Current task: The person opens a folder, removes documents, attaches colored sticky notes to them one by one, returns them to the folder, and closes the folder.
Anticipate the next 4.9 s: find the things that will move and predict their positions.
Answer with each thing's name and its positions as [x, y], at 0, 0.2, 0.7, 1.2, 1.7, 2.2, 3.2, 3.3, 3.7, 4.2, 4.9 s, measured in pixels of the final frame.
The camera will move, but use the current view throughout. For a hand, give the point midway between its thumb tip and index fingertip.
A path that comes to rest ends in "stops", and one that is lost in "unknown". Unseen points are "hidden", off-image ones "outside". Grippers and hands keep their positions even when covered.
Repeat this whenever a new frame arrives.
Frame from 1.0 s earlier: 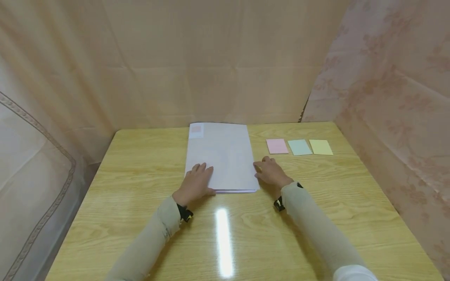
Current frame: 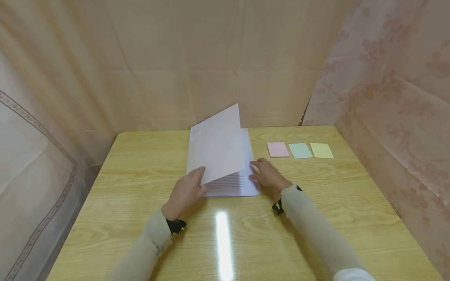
white folder with metal clip: [217, 152] [213, 154] [196, 161] [192, 162] stops
left hand: [204, 176] [200, 175] [183, 171] [158, 166] [121, 166] [123, 182] [149, 184] [149, 182] [150, 174] [163, 161] [184, 158]
right hand: [251, 170] [248, 174] [247, 175] [246, 175] [246, 175] [246, 176] [246, 174] stops

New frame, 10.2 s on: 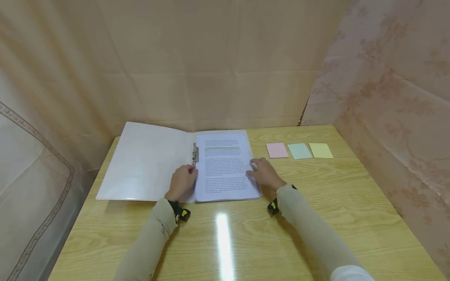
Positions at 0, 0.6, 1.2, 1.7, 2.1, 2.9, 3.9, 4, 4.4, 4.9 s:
stack of printed documents: [224, 165] [229, 165] [228, 167] [229, 166] [229, 166] [232, 168] stops
left hand: [197, 169] [204, 170] [203, 171] [204, 170] [205, 171] [207, 170] [143, 174] [136, 175] [109, 185] [107, 189]
right hand: [249, 167] [252, 164] [252, 162] [253, 163] [255, 162] [257, 164] [259, 167] stops

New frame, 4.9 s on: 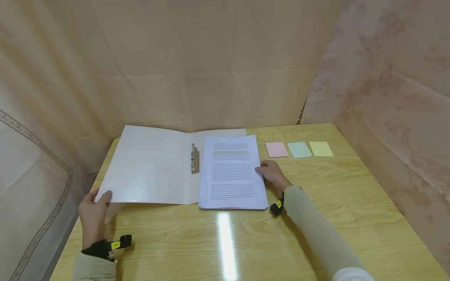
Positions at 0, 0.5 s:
left hand: [105, 191] [113, 184]

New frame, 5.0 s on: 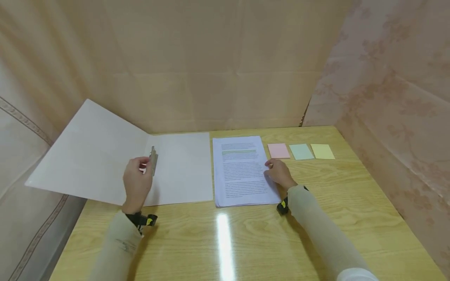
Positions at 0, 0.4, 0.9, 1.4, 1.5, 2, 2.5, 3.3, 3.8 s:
left hand: [149, 161] [176, 162] [196, 168] [207, 168] [209, 168] [215, 169] [217, 173] [218, 176] unknown
right hand: [267, 169] [266, 168] [264, 168] [264, 168] [264, 168] [264, 168] [264, 169] [274, 155] unknown

